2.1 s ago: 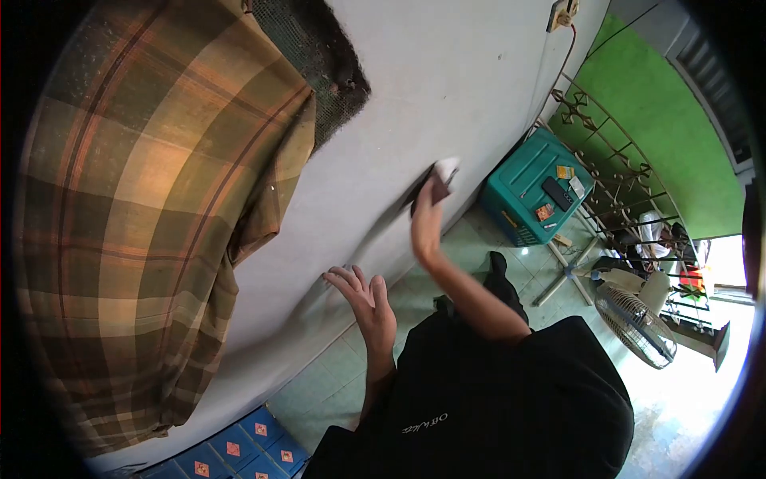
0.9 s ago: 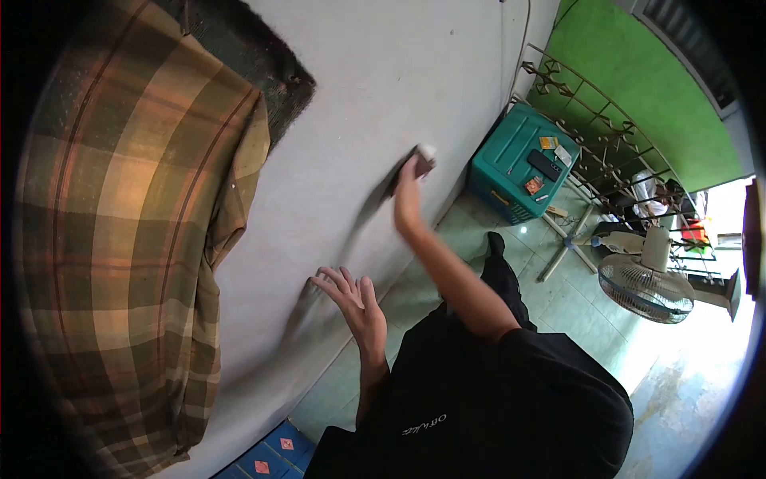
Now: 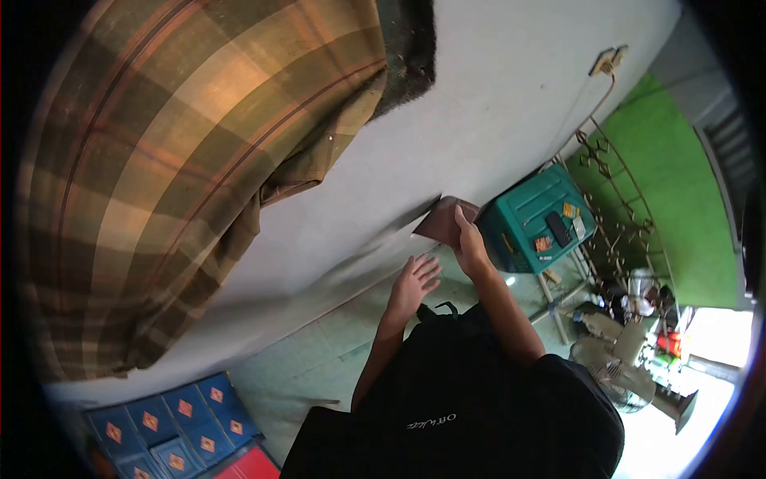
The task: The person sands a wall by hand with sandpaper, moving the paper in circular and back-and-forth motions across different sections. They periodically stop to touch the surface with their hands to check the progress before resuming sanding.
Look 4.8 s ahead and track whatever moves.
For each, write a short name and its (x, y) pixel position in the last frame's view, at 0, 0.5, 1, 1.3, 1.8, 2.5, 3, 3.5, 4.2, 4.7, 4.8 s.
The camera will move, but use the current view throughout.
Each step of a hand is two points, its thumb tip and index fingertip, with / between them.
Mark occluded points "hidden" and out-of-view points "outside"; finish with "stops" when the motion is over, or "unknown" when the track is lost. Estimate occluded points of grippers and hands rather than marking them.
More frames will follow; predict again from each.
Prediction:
folded sheet of brown sandpaper: (445, 222) (406, 248) (448, 167) (461, 194) (468, 154) (461, 192) (463, 184) (455, 172) (458, 188) (453, 192) (451, 191)
left hand: (410, 259)/(422, 252) (427, 239)/(420, 233) (473, 180)/(454, 164) (461, 197)/(457, 175) (479, 170)/(469, 147) (472, 198)/(457, 180) (470, 189)/(461, 172) (475, 178)/(459, 161) (469, 190)/(458, 176) (464, 192)/(448, 178) (460, 192)/(445, 179)
right hand: (459, 207)/(445, 209) (474, 200)/(473, 195) (558, 121)/(547, 116) (560, 127)/(550, 120) (547, 121)/(540, 110) (543, 119)/(571, 88) (505, 130)/(551, 82) (503, 132)/(552, 83) (506, 129)/(550, 82) stops

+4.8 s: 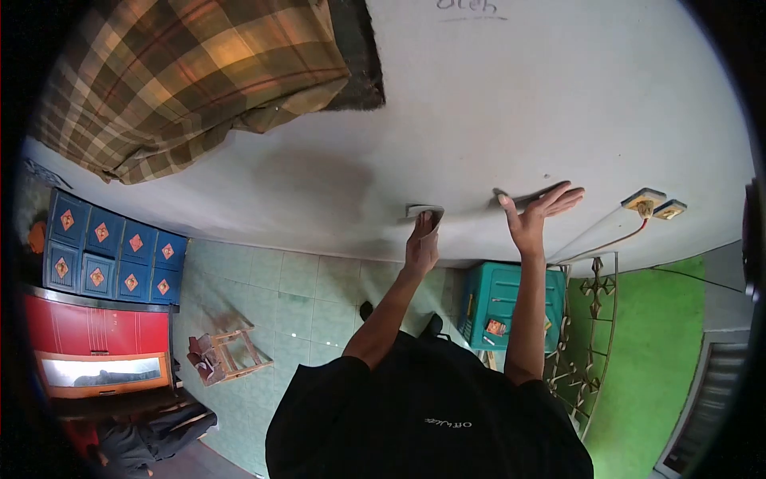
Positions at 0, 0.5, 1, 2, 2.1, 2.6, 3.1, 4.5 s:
folded sheet of brown sandpaper: (427, 219) (410, 207) (423, 200) (436, 190) (432, 177) (464, 210) (401, 223) (366, 235)
left hand: (433, 225)/(430, 205) (423, 215)/(423, 199) (426, 212)/(426, 193) (440, 209)/(432, 186) (448, 203)/(434, 179) (470, 220)/(459, 198) (408, 220)/(387, 219) (362, 234)/(371, 227)

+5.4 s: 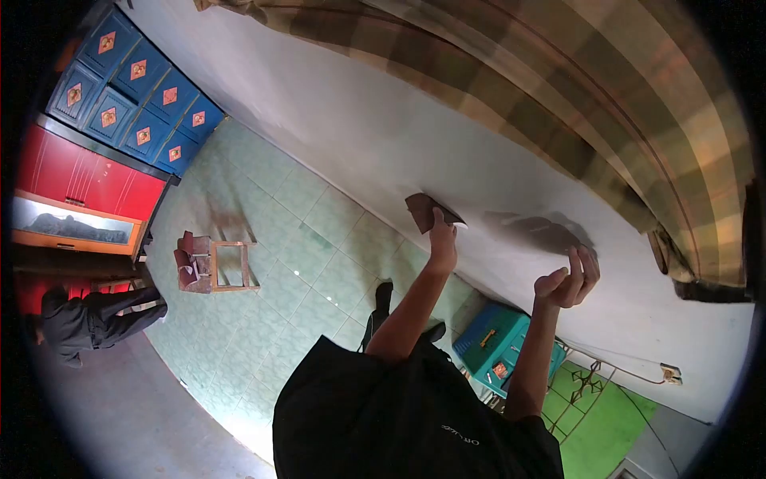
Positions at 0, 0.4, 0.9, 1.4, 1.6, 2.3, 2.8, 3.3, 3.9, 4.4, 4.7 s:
folded sheet of brown sandpaper: (431, 212) (390, 203) (398, 202) (385, 194) (381, 189) (381, 201) (392, 212) (422, 220) (445, 224) (450, 238) (451, 236)
left hand: (435, 209)/(444, 207) (391, 193)/(401, 193) (395, 192)/(405, 192) (385, 184)/(393, 182) (377, 179)/(385, 176) (377, 182)/(385, 180) (394, 201)/(402, 199) (424, 208)/(433, 208) (446, 215)/(454, 217) (450, 225)/(459, 224) (451, 225)/(463, 224)
right hand: (566, 267)/(574, 246) (551, 241)/(576, 228) (553, 243)/(580, 232) (556, 243)/(581, 233) (556, 241)/(581, 233) (555, 243)/(581, 234) (555, 244)/(581, 235) (555, 243)/(580, 234) (553, 238)/(577, 230) (578, 287)/(587, 300) (579, 303)/(559, 291)

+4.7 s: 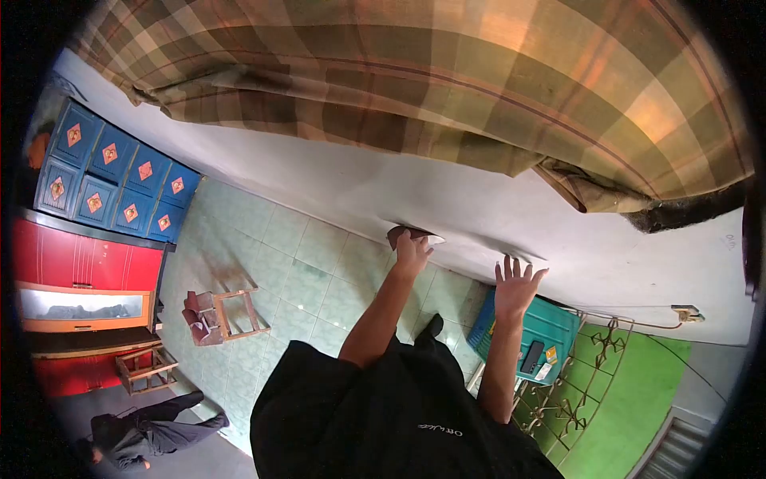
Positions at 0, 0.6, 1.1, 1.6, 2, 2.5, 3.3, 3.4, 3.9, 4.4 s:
folded sheet of brown sandpaper: (410, 237) (431, 244) (436, 244) (397, 221) (388, 213) (337, 193) (270, 138) (278, 136) (239, 125) (237, 118)
left hand: (407, 227)/(421, 222) (427, 232)/(440, 227) (435, 233)/(444, 230) (410, 210)/(417, 202) (410, 220)/(390, 200) (354, 201)/(344, 179) (289, 155)/(272, 134) (295, 158)/(277, 135) (257, 147)/(243, 124) (254, 140)/(244, 115)
right hand: (550, 269)/(531, 261) (550, 274)/(529, 267) (554, 284)/(535, 275) (558, 286)/(537, 274) (548, 279)/(530, 269) (488, 262)/(486, 254) (414, 247)/(442, 234) (397, 237)/(432, 220) (378, 217)/(422, 198) (379, 218)/(425, 202)

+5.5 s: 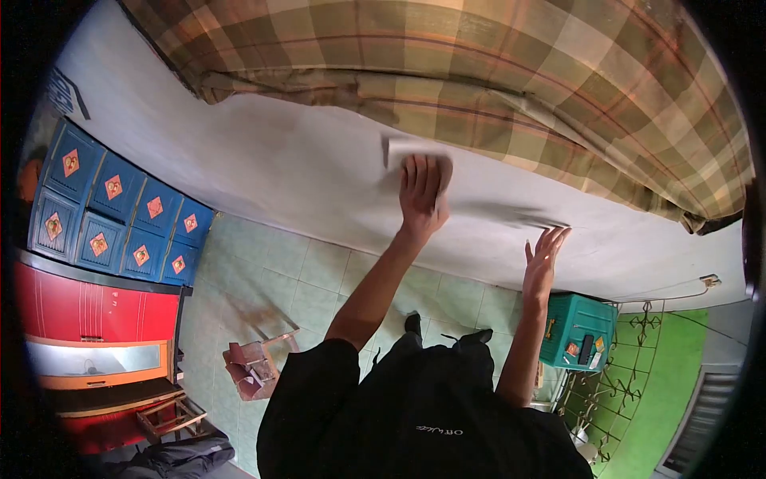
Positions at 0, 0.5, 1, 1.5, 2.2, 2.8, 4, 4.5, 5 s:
folded sheet of brown sandpaper: (421, 164) (450, 167) (488, 180) (533, 189) (549, 231) (609, 209) (566, 234) (581, 232) (588, 225)
left hand: (442, 187)/(439, 162) (472, 191)/(464, 163) (512, 202)/(509, 177) (549, 209)/(547, 184) (551, 241)/(557, 217) (611, 229)/(617, 207) (577, 248)/(573, 226) (590, 245)/(589, 224) (596, 243)/(598, 222)
right hand: (561, 241)/(569, 225) (577, 250)/(579, 234) (598, 263)/(591, 242) (609, 271)/(602, 254) (612, 279)/(603, 266) (615, 276)/(612, 258) (627, 275)/(623, 259) unknown

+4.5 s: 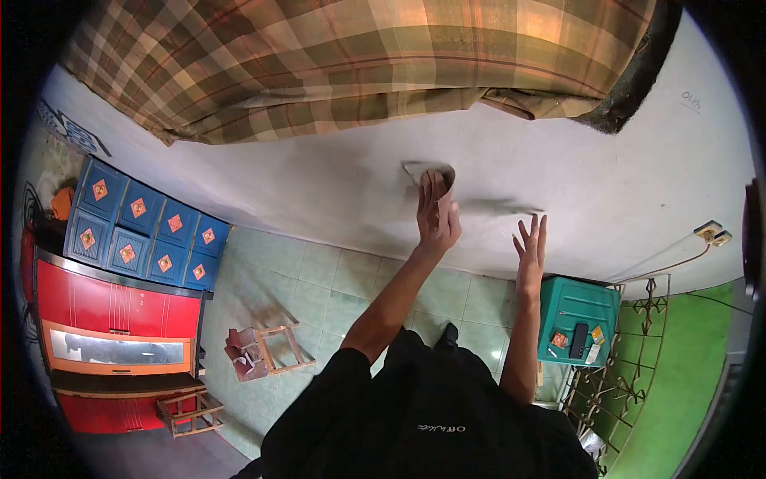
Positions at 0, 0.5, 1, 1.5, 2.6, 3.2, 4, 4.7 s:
folded sheet of brown sandpaper: (433, 181) (435, 171) (447, 156) (475, 148) (469, 150) (476, 182) (468, 200) (384, 214)
left hand: (454, 194)/(443, 170) (458, 191)/(447, 165) (470, 183)/(461, 155) (495, 181)/(487, 150) (492, 178)/(482, 146) (487, 193)/(481, 164) (481, 211)/(476, 185) (382, 205)/(388, 198)

